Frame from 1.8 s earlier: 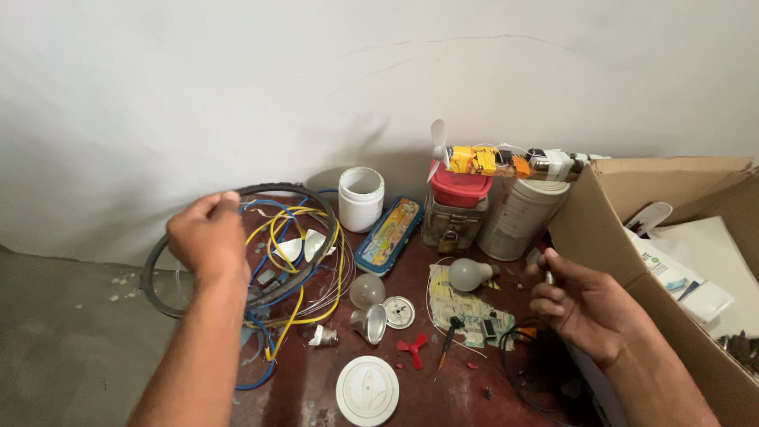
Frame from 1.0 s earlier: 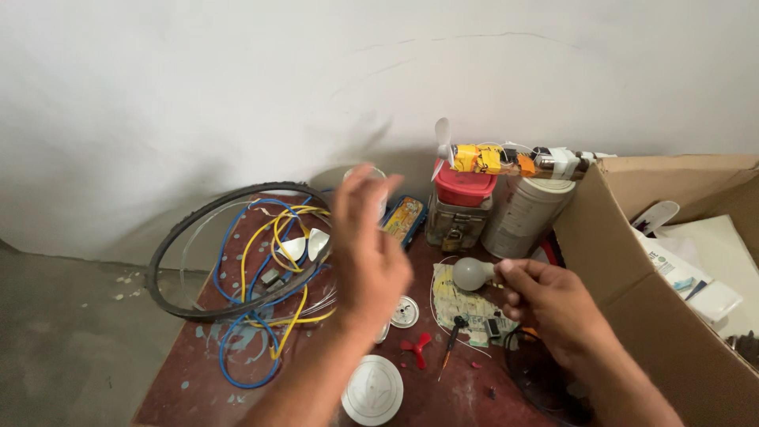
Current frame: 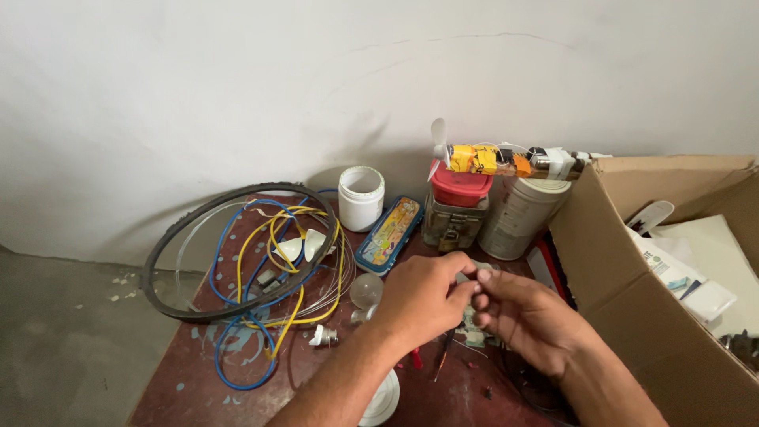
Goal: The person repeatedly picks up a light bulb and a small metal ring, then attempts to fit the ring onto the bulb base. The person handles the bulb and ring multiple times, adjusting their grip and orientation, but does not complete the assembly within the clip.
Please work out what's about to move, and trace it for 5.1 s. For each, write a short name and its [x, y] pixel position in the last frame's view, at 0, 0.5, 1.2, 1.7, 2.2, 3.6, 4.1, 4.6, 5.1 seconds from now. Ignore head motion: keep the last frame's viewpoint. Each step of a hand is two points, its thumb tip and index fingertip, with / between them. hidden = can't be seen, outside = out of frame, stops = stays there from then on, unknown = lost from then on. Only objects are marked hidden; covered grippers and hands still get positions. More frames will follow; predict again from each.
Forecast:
small metal motor rotor: [480, 279] [473, 283] [499, 281] [498, 280] [492, 275] [502, 273] [504, 282] [506, 285] [514, 280]
left hand: [476, 284]/[473, 272] [470, 280]/[460, 276] [467, 274]/[469, 275] [465, 275]/[463, 275] [465, 272]/[460, 273] [452, 261]/[449, 264] [451, 255]/[447, 257] [437, 248]/[434, 249] [408, 236]/[405, 240]
right hand: [487, 273]/[472, 279] [478, 292]/[464, 287] [508, 256]/[496, 270] [506, 266]/[491, 264] [503, 266]/[484, 261] [519, 263]/[502, 259] [519, 254]/[510, 271] [516, 257]/[508, 274] [518, 253]/[512, 268]

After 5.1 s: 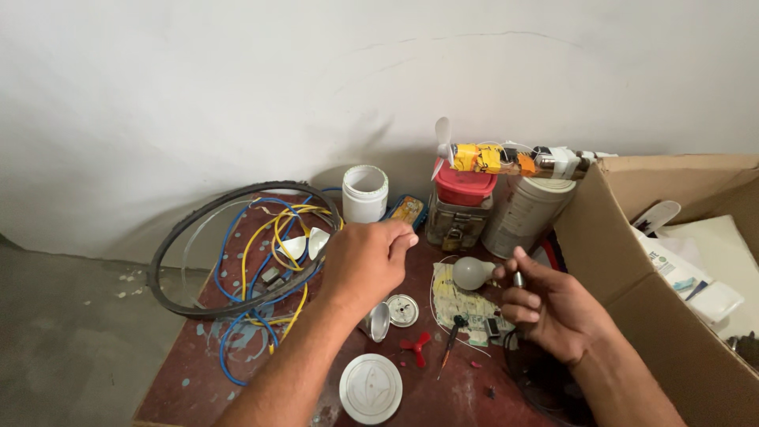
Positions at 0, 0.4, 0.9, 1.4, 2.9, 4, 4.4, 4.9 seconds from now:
left hand: [412, 235]/[409, 239] [410, 240]/[406, 242] [383, 226]/[382, 227] [377, 228]/[375, 229] [333, 212]/[330, 213] [322, 209]/[316, 213] [314, 208]/[311, 210] [315, 230]/[315, 216]
right hand: [523, 252]/[516, 267] [531, 262]/[517, 259] [536, 253]/[525, 259] [527, 264]/[511, 265] [533, 266]/[518, 261] [520, 261]/[527, 277] [524, 267]/[518, 271] [508, 274]/[501, 270]

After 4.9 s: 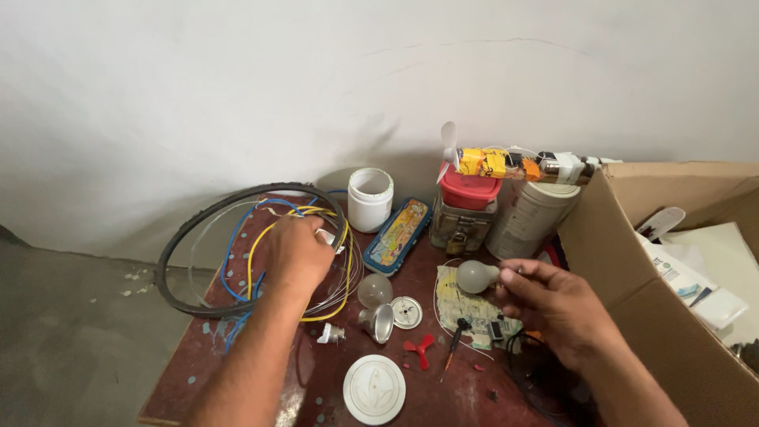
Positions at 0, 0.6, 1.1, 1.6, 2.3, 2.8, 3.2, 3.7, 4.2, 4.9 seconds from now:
small metal motor rotor: [517, 273] [486, 283] [486, 280] [492, 275] [490, 274] [497, 275] [500, 270] [499, 269] [497, 267] [505, 263]
left hand: [320, 230]/[321, 216] [477, 265]/[472, 277] [472, 284]/[468, 282] [470, 278]/[469, 276] [464, 263]/[464, 262] [464, 260]/[464, 256] [467, 262]/[469, 260] [448, 263]/[448, 262] [440, 275]/[443, 276] [413, 243]/[415, 241]
right hand: [512, 277]/[505, 273] [499, 277]/[475, 269] [500, 272]/[482, 268] [506, 266]/[483, 261] [502, 275]/[484, 267] [502, 281]/[491, 270] [507, 275]/[500, 263] [509, 271]/[498, 258] [511, 270]/[501, 257] [507, 269]/[497, 263]

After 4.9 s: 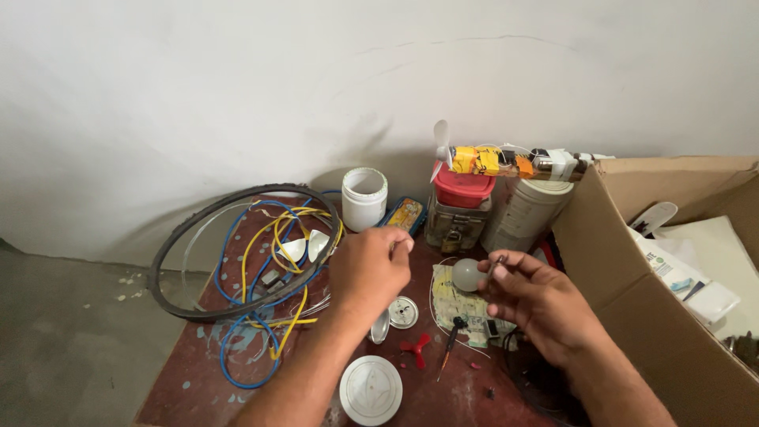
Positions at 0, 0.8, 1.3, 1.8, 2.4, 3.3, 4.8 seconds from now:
small metal motor rotor: [499, 262] [491, 276] [501, 274] [503, 277] [521, 276] [529, 269] [506, 283]
left hand: [407, 244]/[409, 242] [396, 240]/[394, 239] [350, 226]/[350, 223] [331, 219]/[329, 215] [298, 219]/[296, 215] [300, 245]/[288, 213] [458, 269]/[452, 271]
right hand: [501, 269]/[491, 262] [501, 275]/[495, 274] [512, 262]/[503, 269] [510, 276]/[507, 272] [528, 267]/[521, 270] [525, 275]/[515, 267] [517, 269]/[506, 262]

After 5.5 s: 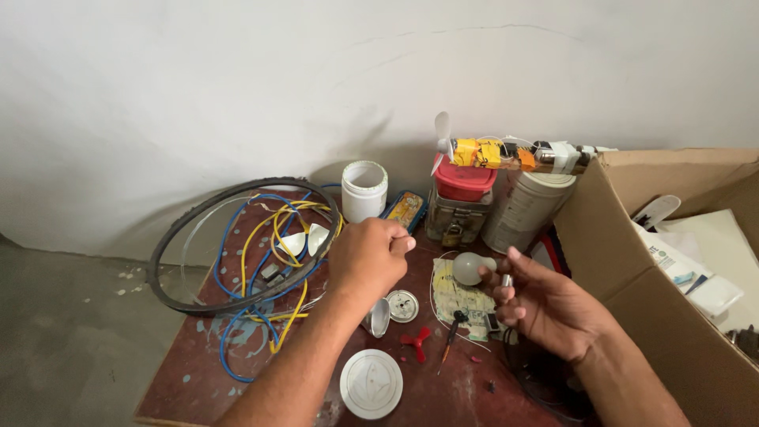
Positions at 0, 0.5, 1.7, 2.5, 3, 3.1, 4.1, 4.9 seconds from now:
small metal motor rotor: [506, 281] [510, 278] [505, 269] [413, 313] hidden hidden hidden [480, 295]
left hand: [411, 240]/[407, 241] [395, 233]/[390, 235] [378, 222]/[374, 224] [363, 218]/[357, 220] [451, 218]/[450, 214] [427, 208]/[427, 207] [311, 232]/[292, 206] [473, 276]/[460, 275]
right hand: [519, 254]/[502, 268] [518, 262]/[501, 269] [500, 268]/[500, 269] [513, 268]/[501, 261] [439, 282]/[431, 280] [451, 276]/[444, 275] [486, 294]/[476, 260] [470, 307]/[469, 268]

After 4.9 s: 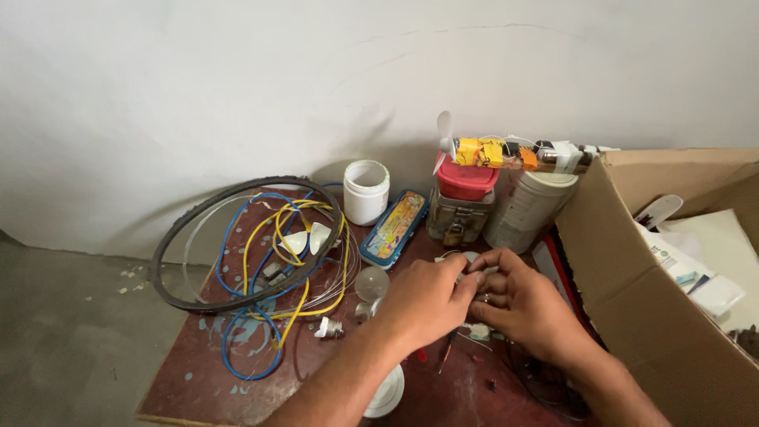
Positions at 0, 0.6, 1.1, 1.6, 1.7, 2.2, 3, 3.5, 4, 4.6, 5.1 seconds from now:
small metal motor rotor: [483, 297] [486, 286] [488, 273] [488, 271] [483, 273] [479, 267] [490, 266] [474, 269] [472, 301] [487, 275] [485, 273]
left hand: [476, 277]/[462, 276] [473, 284]/[470, 272] [471, 269]/[470, 264] [469, 268]/[468, 263] [469, 267]/[468, 264] [462, 259]/[460, 258] [458, 264]/[458, 266] [467, 262]/[465, 260] [464, 266]/[462, 266] [463, 264]/[461, 262] [443, 248]/[443, 248]
right hand: [472, 308]/[471, 270] [479, 298]/[482, 278] [494, 284]/[483, 265] [487, 282]/[479, 271] [479, 286]/[474, 273] [483, 284]/[477, 267] [489, 277]/[484, 264] [484, 273]/[469, 270] [480, 288]/[460, 270] [503, 266]/[487, 261] [499, 266]/[486, 252]

